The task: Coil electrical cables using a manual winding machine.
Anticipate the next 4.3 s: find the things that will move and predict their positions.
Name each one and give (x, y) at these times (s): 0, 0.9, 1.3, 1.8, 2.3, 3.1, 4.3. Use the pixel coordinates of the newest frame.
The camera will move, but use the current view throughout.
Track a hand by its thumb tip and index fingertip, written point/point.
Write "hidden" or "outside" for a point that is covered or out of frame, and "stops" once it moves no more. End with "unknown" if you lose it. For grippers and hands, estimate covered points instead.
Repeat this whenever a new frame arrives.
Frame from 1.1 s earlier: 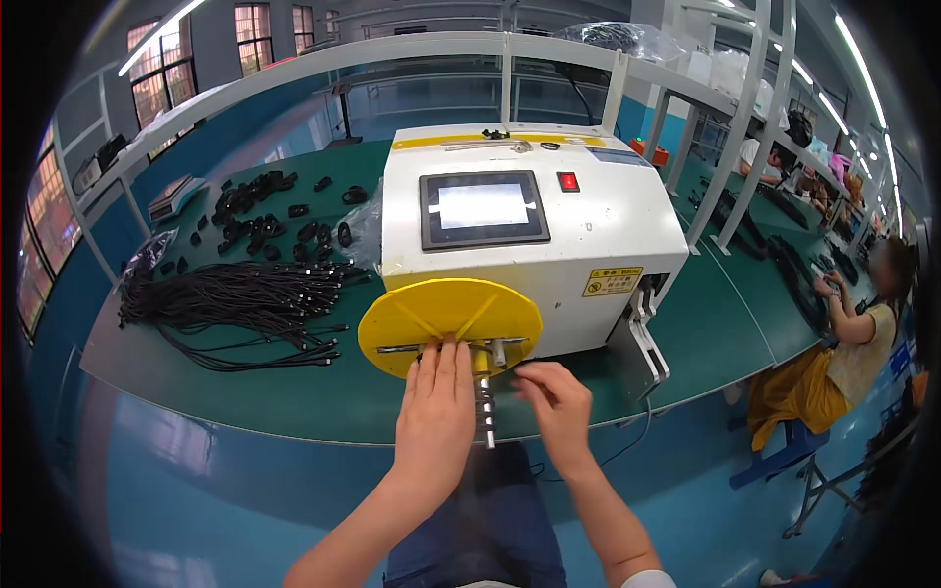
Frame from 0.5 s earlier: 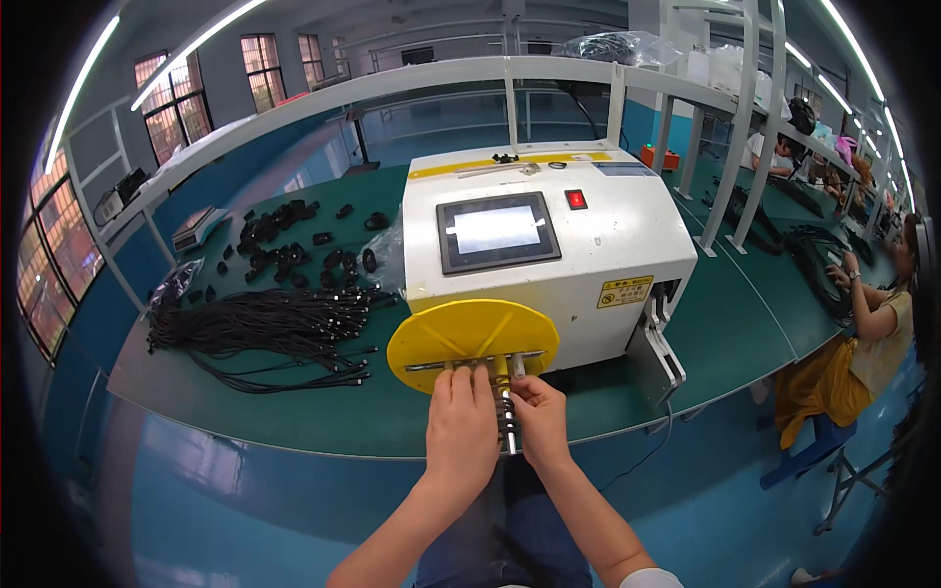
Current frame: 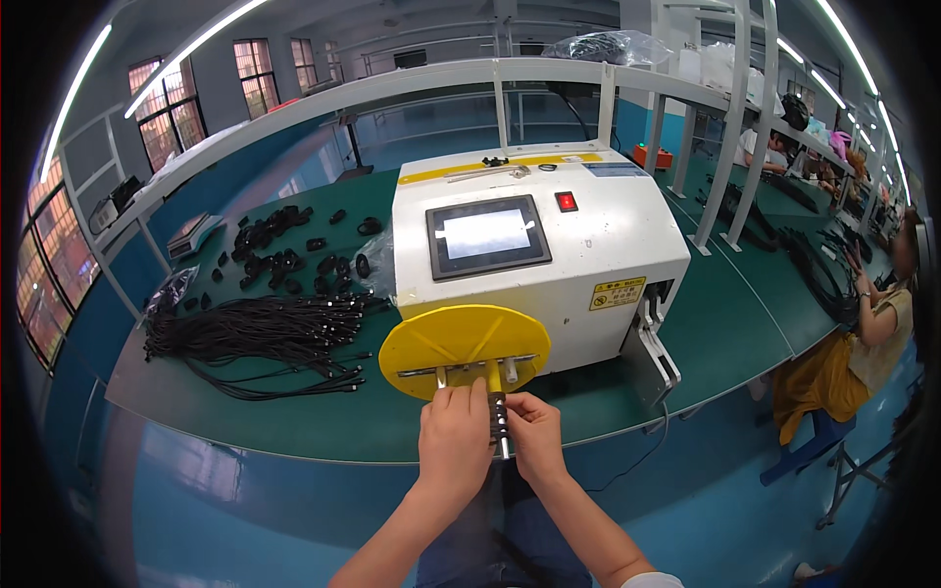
coiled black cable: (497, 417) (489, 534) outside (489, 561) (495, 541) (505, 506) (497, 490)
small black cable tie: hidden hidden (581, 377) (581, 377) (581, 377) (574, 400) hidden
left hand: (484, 423)/(480, 383) (507, 551)/(515, 519) outside/(523, 578) (505, 575)/(497, 561) outside/(509, 578) (529, 516)/(513, 515) (510, 499)/(499, 477)
right hand: (497, 407)/(492, 397) (504, 535)/(498, 535) outside (494, 566)/(486, 543) (473, 584)/(474, 563) (581, 405)/(584, 404) (507, 503)/(505, 498)

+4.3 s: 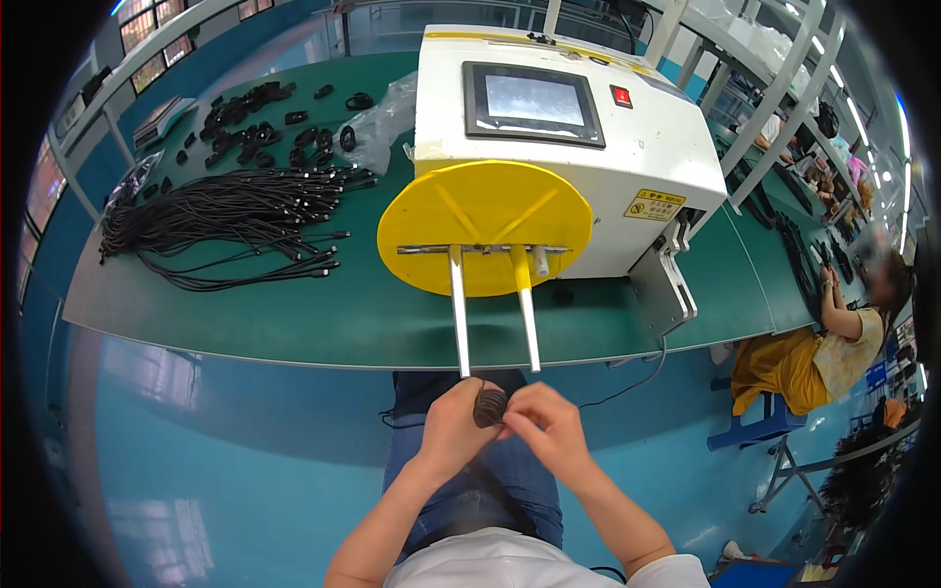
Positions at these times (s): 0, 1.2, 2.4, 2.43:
coiled black cable: (490, 407) (492, 399) (512, 397) (511, 399)
left hand: (501, 419)/(491, 391) (507, 423)/(512, 375) (497, 420)/(464, 362) (499, 420)/(466, 362)
right hand: (502, 423)/(501, 417) (507, 418)/(501, 415) (514, 399)/(499, 405) (511, 401)/(496, 407)

